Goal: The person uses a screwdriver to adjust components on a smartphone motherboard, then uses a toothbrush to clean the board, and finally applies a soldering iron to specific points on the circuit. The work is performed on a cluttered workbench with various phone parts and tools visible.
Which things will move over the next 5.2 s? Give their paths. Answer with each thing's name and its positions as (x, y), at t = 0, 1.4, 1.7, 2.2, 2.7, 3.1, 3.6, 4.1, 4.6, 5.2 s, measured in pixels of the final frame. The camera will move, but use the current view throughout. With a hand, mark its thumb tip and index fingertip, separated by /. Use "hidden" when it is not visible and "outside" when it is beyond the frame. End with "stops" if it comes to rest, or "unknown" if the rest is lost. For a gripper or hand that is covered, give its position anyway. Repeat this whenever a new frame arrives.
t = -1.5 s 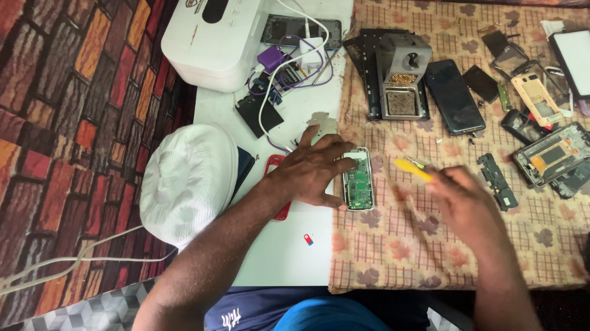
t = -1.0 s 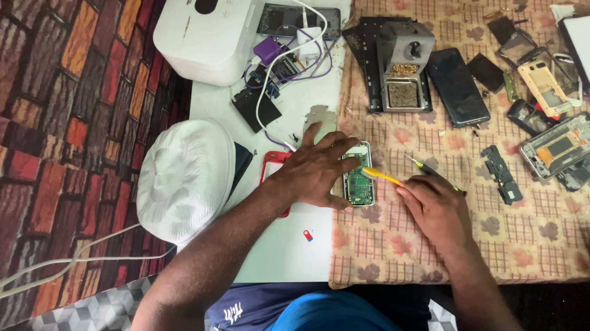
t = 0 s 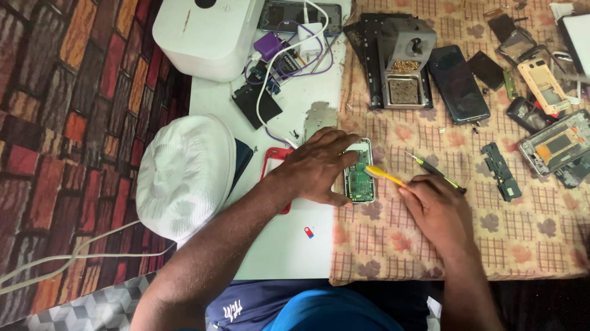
yellow and purple toothbrush: (393, 178) (413, 193) stops
yellow soldering iron: hidden (453, 61) (453, 61) (453, 61) (453, 61) (453, 61) (453, 61) (463, 60) (467, 59) (493, 59)
right hand: (401, 192)/(408, 188) (461, 187)/(496, 164) (461, 186)/(476, 173) (470, 184)/(479, 175) (492, 128)/(502, 112) (466, 106)/(490, 72) (471, 98)/(493, 66) (468, 89)/(484, 61) (484, 79)/(488, 65) (491, 81)/(494, 69)

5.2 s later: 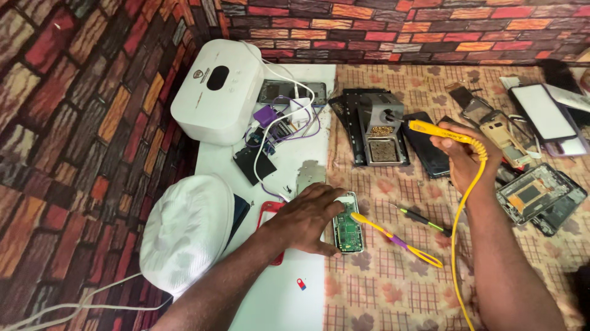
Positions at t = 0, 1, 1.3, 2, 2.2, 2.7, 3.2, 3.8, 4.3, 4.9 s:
yellow and purple toothbrush: (397, 241) (398, 243) (404, 247) (426, 254) (411, 253) (408, 249) stops
yellow soldering iron: (426, 128) (419, 134) (417, 137) (416, 131) (417, 135) (415, 140) (427, 141) (468, 158) (458, 164) (447, 170)
left hand: (333, 254)/(341, 209) (370, 241)/(374, 230) (379, 242)/(380, 239) (405, 239)/(415, 232) (387, 227)/(397, 216) (342, 210)/(341, 184) (336, 261)/(341, 193) (350, 238)/(346, 191) outside outside
right hand: (447, 140)/(448, 131) (445, 147)/(445, 134) (450, 144)/(450, 133) (439, 145)/(448, 130) (440, 144)/(448, 134) (442, 141)/(450, 134) (460, 141)/(459, 132) (499, 152)/(494, 144) (477, 157)/(473, 149) (454, 167)/(456, 152)

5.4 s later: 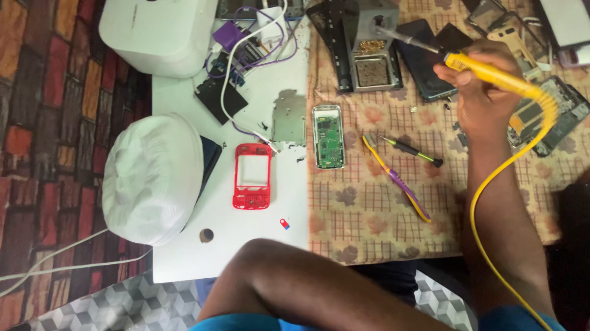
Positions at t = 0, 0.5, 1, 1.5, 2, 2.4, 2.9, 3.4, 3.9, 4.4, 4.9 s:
yellow soldering iron: (465, 64) (497, 51) (473, 67) (472, 64) (465, 70) (494, 82) (461, 151) (441, 156) (429, 156) stops
left hand: (488, 312)/(524, 315) (470, 260)/(516, 258) (541, 305)/outside outside (428, 320)/(461, 322) (368, 191)/(383, 172) (320, 176)/(319, 105) (313, 189)/(319, 114) (314, 189)/(319, 124) (316, 192)/(318, 125) (316, 190)/(323, 112)
right hand: (464, 76)/(476, 56) (508, 60)/(508, 48) (483, 70)/(484, 59) (488, 68)/(484, 56) (485, 75)/(473, 63) (509, 73)/(504, 75) (443, 153)/(456, 144) (441, 156)/(443, 151) (422, 157)/(427, 147) (418, 154)/(426, 146) (424, 153)/(431, 146)

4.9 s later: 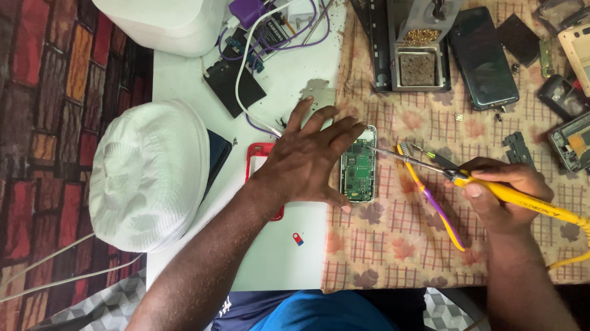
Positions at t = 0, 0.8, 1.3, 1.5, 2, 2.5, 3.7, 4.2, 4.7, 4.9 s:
left hand: (341, 211)/(360, 123) (338, 210)/(363, 126) (346, 210)/(351, 135) (346, 205)/(351, 136) (346, 205)/(349, 140) (346, 205)/(351, 142) (347, 204)/(352, 141) (348, 204)/(353, 140) (347, 205)/(354, 131) (346, 209)/(356, 129)

